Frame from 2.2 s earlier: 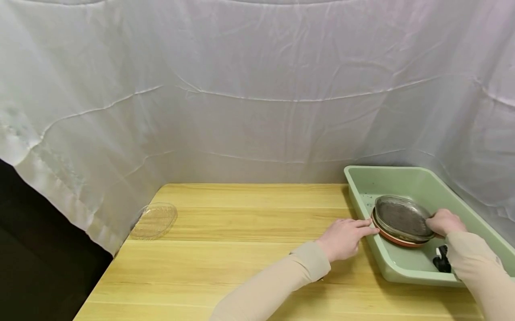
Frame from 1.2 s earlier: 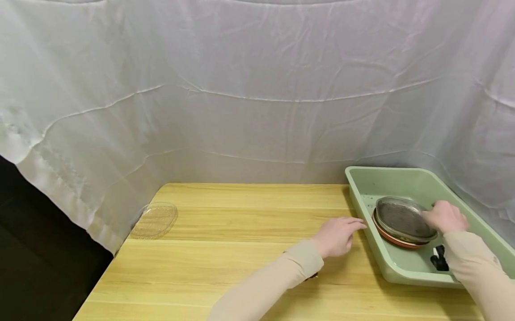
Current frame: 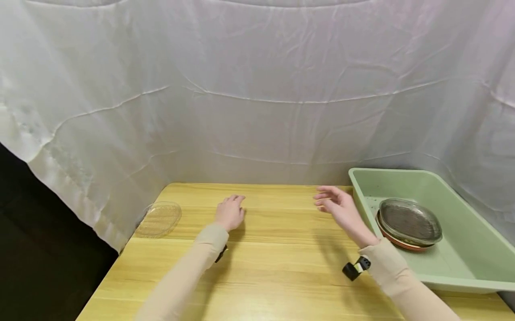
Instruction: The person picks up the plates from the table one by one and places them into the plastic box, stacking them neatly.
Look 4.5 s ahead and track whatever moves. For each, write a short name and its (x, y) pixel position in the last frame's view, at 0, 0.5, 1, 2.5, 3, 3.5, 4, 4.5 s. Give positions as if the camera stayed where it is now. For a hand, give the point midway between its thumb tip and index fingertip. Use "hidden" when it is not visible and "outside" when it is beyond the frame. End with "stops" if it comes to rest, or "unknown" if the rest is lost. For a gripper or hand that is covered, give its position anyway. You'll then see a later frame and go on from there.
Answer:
clear plastic plate: (159, 219) (159, 219) (159, 219) (209, 213) (231, 215) stops
left hand: (246, 202) (209, 204) (189, 210) (232, 217) (243, 211) (216, 204) (217, 209) (219, 210)
right hand: (321, 194) (292, 212) (284, 214) (285, 217) (283, 219) (280, 216) (279, 218) (276, 217)

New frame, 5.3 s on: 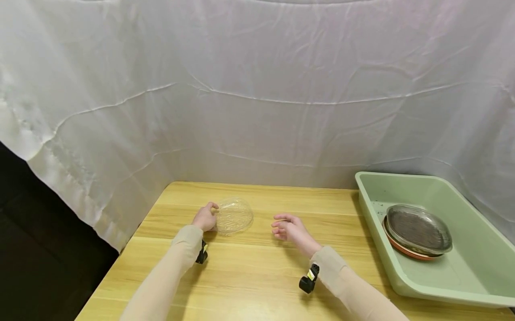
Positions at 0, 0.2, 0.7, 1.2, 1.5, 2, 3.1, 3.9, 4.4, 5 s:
clear plastic plate: (233, 217) (233, 217) (235, 216) (242, 216) (250, 215) (266, 212) (294, 214) (300, 218) (305, 216) (325, 207)
left hand: (218, 213) (217, 213) (219, 209) (226, 208) (234, 209) (248, 205) (277, 204) (283, 205) (283, 200) (287, 199)
right hand: (277, 221) (278, 221) (279, 222) (284, 223) (288, 223) (298, 221) (317, 206) (319, 210) (325, 208) (344, 202)

